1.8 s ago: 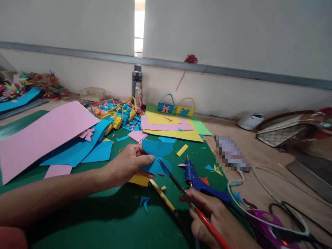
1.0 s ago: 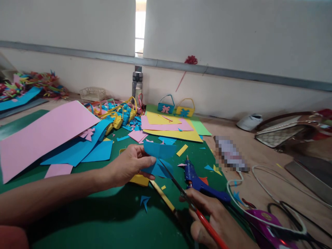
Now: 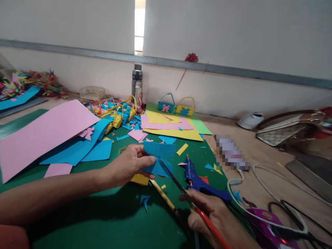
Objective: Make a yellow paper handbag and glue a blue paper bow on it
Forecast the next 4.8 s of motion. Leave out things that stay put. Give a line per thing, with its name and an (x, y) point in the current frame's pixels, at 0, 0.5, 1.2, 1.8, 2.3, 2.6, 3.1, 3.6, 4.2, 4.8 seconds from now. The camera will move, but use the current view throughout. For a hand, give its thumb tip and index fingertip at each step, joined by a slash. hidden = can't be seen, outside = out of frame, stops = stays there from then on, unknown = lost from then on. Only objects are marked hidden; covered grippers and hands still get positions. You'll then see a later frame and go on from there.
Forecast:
blue paper bow cutout: (158, 158) (158, 158) (158, 159) (152, 165) (152, 156) (154, 143) (155, 145) (156, 150) stops
red and yellow handled scissors: (190, 201) (190, 201) (192, 202) (191, 202) (197, 193) (206, 187) (194, 199) (187, 207) stops
left hand: (161, 158)/(158, 158) (161, 159)/(157, 158) (161, 159)/(157, 159) (149, 168)/(151, 172) (148, 159)/(145, 164) (152, 151)/(149, 154) (158, 148)/(154, 158) (160, 153)/(156, 163) (162, 155)/(157, 165) (162, 156)/(153, 163)
right hand: (187, 216)/(186, 216) (189, 218)/(181, 211) (190, 217)/(183, 212) (190, 218)/(182, 209) (200, 211)/(188, 194) (215, 198)/(191, 184) (203, 217)/(179, 197) (190, 231)/(172, 209) (185, 223)/(177, 215) (187, 227)/(175, 211)

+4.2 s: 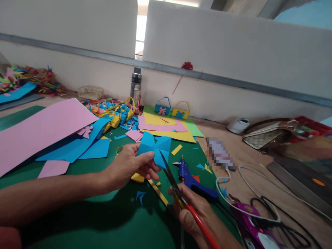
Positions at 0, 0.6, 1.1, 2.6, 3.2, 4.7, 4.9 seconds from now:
left hand: (159, 152)/(154, 161) (158, 153)/(150, 159) (158, 150)/(151, 155) (157, 151)/(150, 155) (158, 152)/(150, 156) (160, 157)/(154, 162) (160, 157)/(154, 162)
right hand: (178, 210)/(171, 206) (179, 211)/(168, 202) (178, 207)/(169, 204) (174, 203)/(169, 201) (174, 203)/(172, 203) (174, 206)/(170, 206) (174, 206)/(171, 208)

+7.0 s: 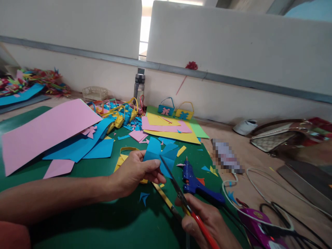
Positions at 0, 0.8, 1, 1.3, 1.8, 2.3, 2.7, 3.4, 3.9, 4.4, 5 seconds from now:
blue paper bow cutout: (161, 156) (159, 153) (160, 152) (160, 152) (161, 160) (163, 169) stops
red and yellow handled scissors: (185, 202) (185, 201) (187, 203) (198, 211) (205, 215) (201, 219) (198, 217) (195, 212) stops
left hand: (165, 162)/(160, 167) (164, 157)/(157, 164) (162, 156)/(156, 163) (161, 157)/(157, 157) (162, 165)/(159, 160) (162, 175)/(159, 170) (160, 175)/(158, 171) stops
right hand: (178, 210)/(177, 213) (182, 218)/(179, 215) (181, 231)/(181, 220) (196, 238)/(185, 217) (205, 248)/(197, 224) (193, 240)/(197, 230) (194, 241)/(194, 228) (189, 231)/(188, 222) (188, 229)/(187, 223) (188, 229)/(187, 225) (188, 232)/(191, 229)

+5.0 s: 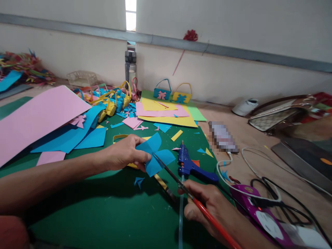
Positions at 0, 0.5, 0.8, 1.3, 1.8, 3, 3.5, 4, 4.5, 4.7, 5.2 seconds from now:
blue paper bow cutout: (155, 154) (154, 155) (155, 154) (155, 152) (154, 146) (154, 151) stops
left hand: (152, 161)/(153, 157) (153, 161)/(153, 157) (153, 161)/(153, 157) (153, 158)/(153, 156) (154, 153)/(153, 151) (155, 158)/(154, 157) (154, 157)/(152, 157) (155, 158)/(155, 156) (157, 156)/(154, 156) stops
right hand: (181, 210)/(185, 207) (179, 209)/(182, 206) (181, 210)/(182, 205) (185, 220)/(179, 200) (191, 231)/(185, 203) (182, 215)/(182, 204) (180, 207)/(181, 204) (183, 210)/(182, 204) stops

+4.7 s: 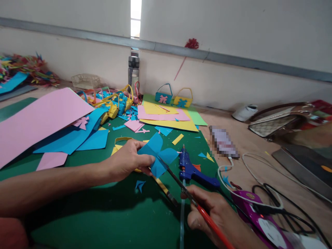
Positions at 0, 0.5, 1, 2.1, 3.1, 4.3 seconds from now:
blue paper bow cutout: (157, 154) (157, 154) (157, 154) (158, 156) (159, 153) (162, 170)
red and yellow handled scissors: (189, 195) (189, 195) (189, 195) (189, 196) (212, 189) (191, 165)
left hand: (160, 159)/(156, 160) (160, 159)/(157, 158) (161, 159)/(158, 158) (159, 161)/(158, 161) (161, 156)/(156, 159) (165, 171)/(162, 171)
right hand: (184, 215)/(185, 209) (185, 216)/(184, 209) (187, 219)/(186, 211) (188, 217)/(184, 209) (196, 204)/(194, 188) (173, 180)/(177, 163)

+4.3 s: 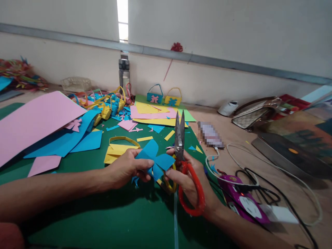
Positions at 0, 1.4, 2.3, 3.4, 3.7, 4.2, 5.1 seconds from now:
blue paper bow cutout: (155, 160) (156, 158) (155, 169) (146, 134) (146, 136) stops
red and yellow handled scissors: (179, 154) (177, 149) (178, 151) (185, 171) (180, 172) stops
left hand: (157, 161)/(155, 162) (158, 161)/(157, 164) (156, 173)/(156, 172) (149, 138)/(143, 138) (150, 140)/(146, 140) (151, 140)/(149, 142) (149, 143)/(148, 142)
right hand: (164, 168)/(168, 154) (163, 165)/(169, 145) (169, 163)/(171, 144) (186, 184)/(179, 183) (178, 185)/(175, 184) (177, 187)/(174, 184) (171, 185)/(171, 184)

